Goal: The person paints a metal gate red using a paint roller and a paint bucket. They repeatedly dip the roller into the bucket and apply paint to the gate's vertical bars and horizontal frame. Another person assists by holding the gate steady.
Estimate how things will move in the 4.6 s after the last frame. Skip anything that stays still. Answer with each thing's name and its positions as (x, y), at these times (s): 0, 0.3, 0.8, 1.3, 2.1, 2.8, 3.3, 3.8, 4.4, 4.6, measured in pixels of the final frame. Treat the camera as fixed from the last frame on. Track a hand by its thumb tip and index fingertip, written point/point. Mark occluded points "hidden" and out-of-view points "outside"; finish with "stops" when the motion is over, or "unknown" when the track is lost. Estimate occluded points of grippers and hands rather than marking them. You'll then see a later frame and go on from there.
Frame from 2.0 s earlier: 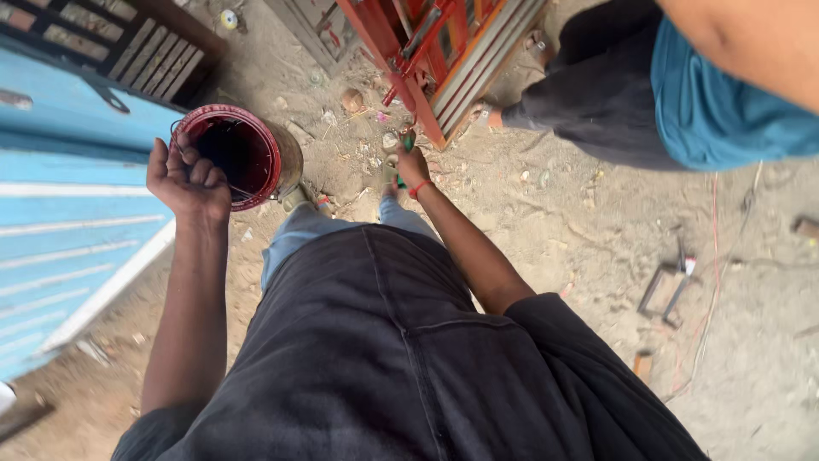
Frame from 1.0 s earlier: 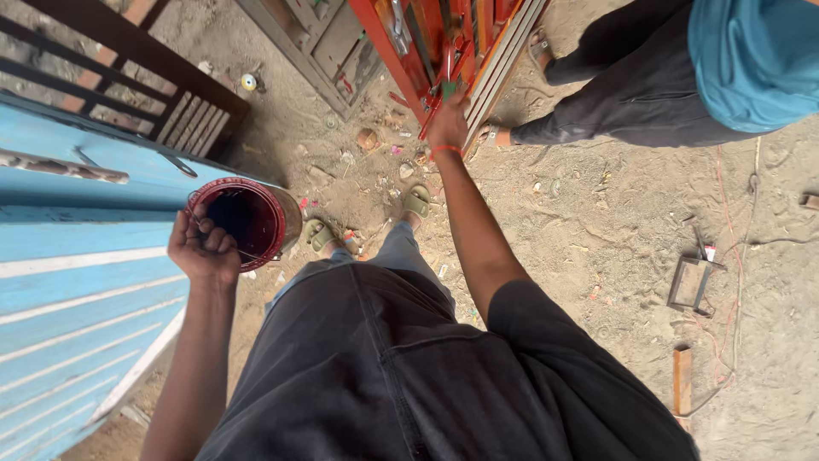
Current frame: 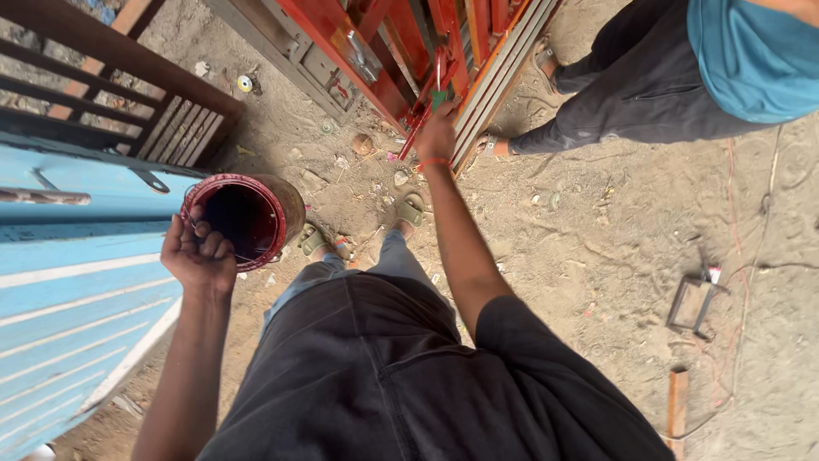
red and yellow paint bucket: (243, 220) (243, 221) (236, 213) (239, 213) (248, 219) (244, 212) (233, 221) (249, 218) (241, 213) (226, 215)
paint roller with green handle: (439, 90) (418, 116) (446, 131) (450, 130) (425, 128) (433, 95) (453, 105) (400, 158) stops
left hand: (172, 217)/(194, 214) (170, 215)/(192, 213) (162, 208)/(184, 205) (160, 208)/(184, 203) (173, 212)/(195, 211) (166, 202)/(188, 200) (168, 203)/(187, 204) (170, 211)/(192, 211) (145, 221)/(178, 214) (135, 210)/(168, 208)
right hand: (426, 117)/(441, 110) (410, 155)/(424, 134) (436, 160)/(452, 147) (442, 157)/(455, 154) (423, 161)/(440, 134) (431, 120)/(435, 100) (455, 116)/(460, 113) (396, 190)/(408, 170) stops

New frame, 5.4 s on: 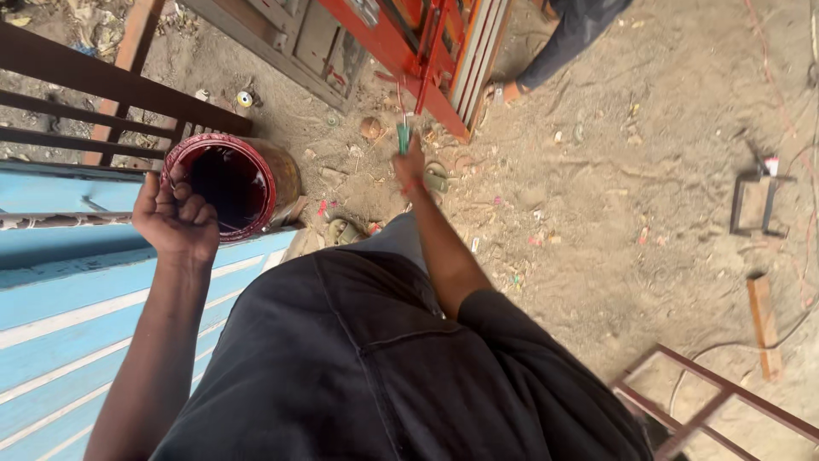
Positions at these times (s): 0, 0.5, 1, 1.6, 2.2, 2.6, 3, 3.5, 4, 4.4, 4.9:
red and yellow paint bucket: (230, 186) (238, 198) (256, 215) (275, 224) (278, 223) (272, 218) (272, 217) (259, 212) (234, 180) (224, 163) (249, 172)
paint roller with green handle: (404, 123) (414, 109) (407, 61) (379, 53) (373, 64) (359, 68) (358, 81) (371, 97) (319, 89) (331, 65) (330, 122)
left hand: (147, 178)/(175, 178) (172, 181)/(191, 182) (195, 212)/(209, 208) (211, 252)/(226, 239) (211, 250)/(225, 237) (208, 238)/(224, 229) (205, 231)/(221, 225) (195, 224)/(210, 215) (177, 166)/(196, 164) (166, 145)/(185, 146) (195, 135)/(204, 140)
right hand: (395, 157)/(404, 138) (400, 142)/(416, 128) (416, 76)/(400, 80) (387, 69)/(377, 76) (372, 84)/(374, 90) (364, 90)/(369, 98) (364, 105)/(368, 100) (375, 129)/(386, 108) (366, 99)/(350, 69) (352, 87)/(354, 46) (346, 146)/(358, 110)

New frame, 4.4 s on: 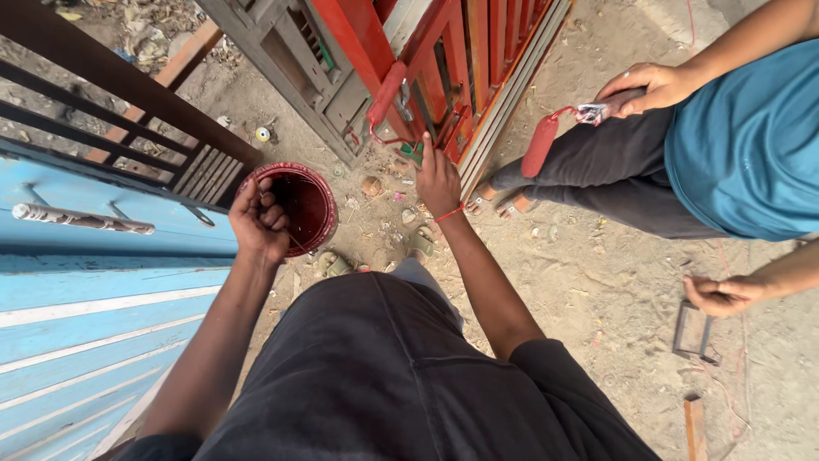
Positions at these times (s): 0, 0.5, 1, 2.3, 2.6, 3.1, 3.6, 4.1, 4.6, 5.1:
red and yellow paint bucket: (293, 207) (307, 217) (419, 215) (507, 237) (522, 225) (505, 213) (482, 208) (491, 192) (510, 192) (493, 203)
paint roller with green handle: (403, 146) (399, 192) (521, 255) (562, 326) (562, 320) (569, 322) (575, 323) (580, 313) (573, 317) (572, 318)
left hand: (249, 185)/(264, 188) (270, 179)/(278, 184) (402, 167)/(412, 168) (531, 143)/(528, 171) (529, 149)/(528, 172) (532, 124)/(526, 150) (497, 110)/(499, 138) (496, 104)/(497, 130) (528, 104)/(520, 134) (514, 116)/(509, 143)
right hand: (414, 164)/(429, 137) (405, 212)/(424, 187) (512, 278)/(533, 264) (547, 345)/(557, 336) (546, 343)/(561, 332) (554, 341)/(568, 333) (556, 342)/(572, 337) (564, 331)/(582, 326) (557, 337)/(572, 330) (555, 336)/(571, 331)

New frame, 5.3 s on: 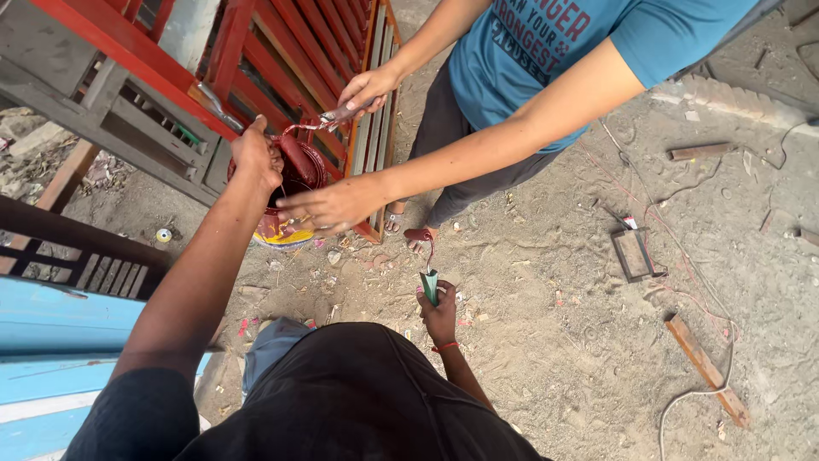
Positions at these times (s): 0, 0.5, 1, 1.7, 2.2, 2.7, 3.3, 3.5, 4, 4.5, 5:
red and yellow paint bucket: (285, 191) (286, 174) (282, 176) (281, 172) (285, 173) (289, 171) (295, 176) (293, 176) (289, 172) (296, 186) (300, 187)
paint roller with green handle: (429, 271) (433, 271) (429, 273) (430, 275) (426, 271) (428, 273) (419, 275) (419, 275) (418, 277) (418, 276) (414, 282)
left hand: (260, 116)/(260, 141) (281, 107)/(281, 126) (251, 94)/(267, 124) (243, 95)/(259, 121) (248, 98)/(264, 123) (247, 96)/(266, 122) (257, 105)/(271, 132) (252, 105)/(272, 128) (253, 109)/(270, 127) (270, 130)/(275, 138) (280, 146)/(280, 150)

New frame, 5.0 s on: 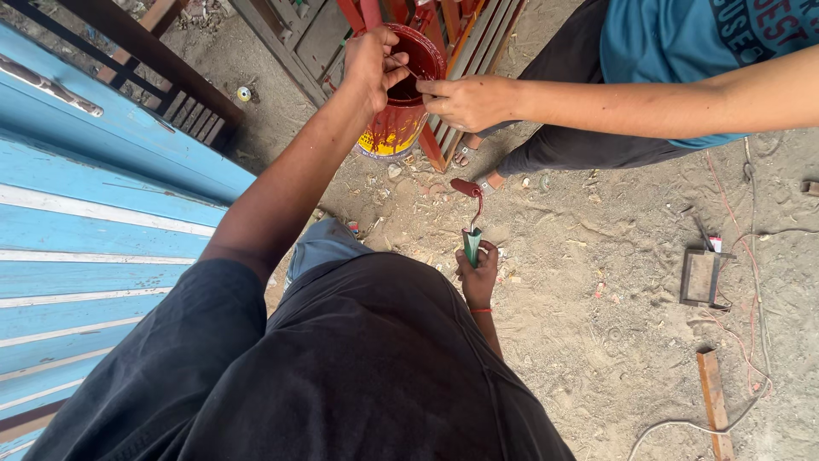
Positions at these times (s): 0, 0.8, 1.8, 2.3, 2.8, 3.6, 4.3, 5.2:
red and yellow paint bucket: (397, 92) (396, 73) (393, 85) (396, 87) (405, 97) (384, 87) (378, 63) (394, 109)
paint roller with green handle: (472, 230) (475, 229) (469, 232) (475, 220) (545, 226) (685, 293) (702, 317) (520, 264)
left hand: (392, 37)/(389, 41) (390, 28)/(384, 35) (394, 44)/(389, 49) (389, 54)/(386, 55) (385, 55)/(388, 50) (337, 49)/(341, 51) (331, 25)/(336, 28) (376, 83)/(379, 83)
right hand: (459, 251)/(476, 244) (461, 250)/(479, 241) (456, 252)/(474, 244) (468, 243)/(485, 233) (569, 251)/(571, 245) (693, 338)/(707, 327) (684, 344)/(695, 332) (521, 288)/(536, 279)

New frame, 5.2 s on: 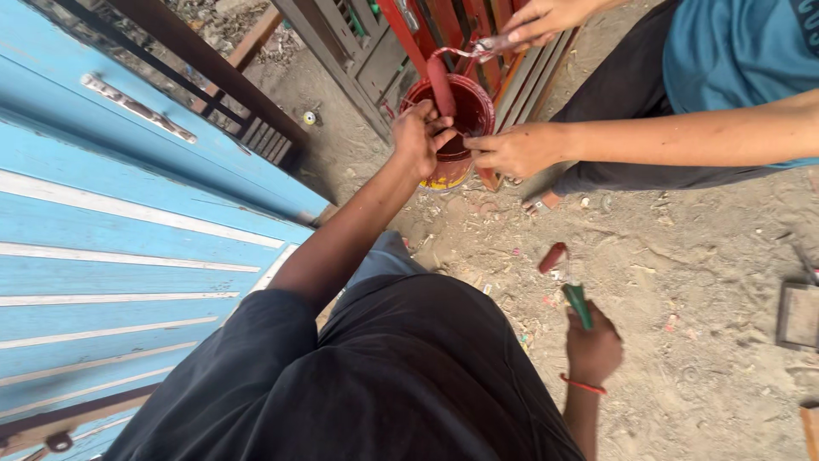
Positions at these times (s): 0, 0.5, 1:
paint roller with green handle: (571, 286) (562, 265) (561, 265)
right hand: (571, 311)/(588, 302) (560, 290)/(578, 281) (560, 291)/(578, 282)

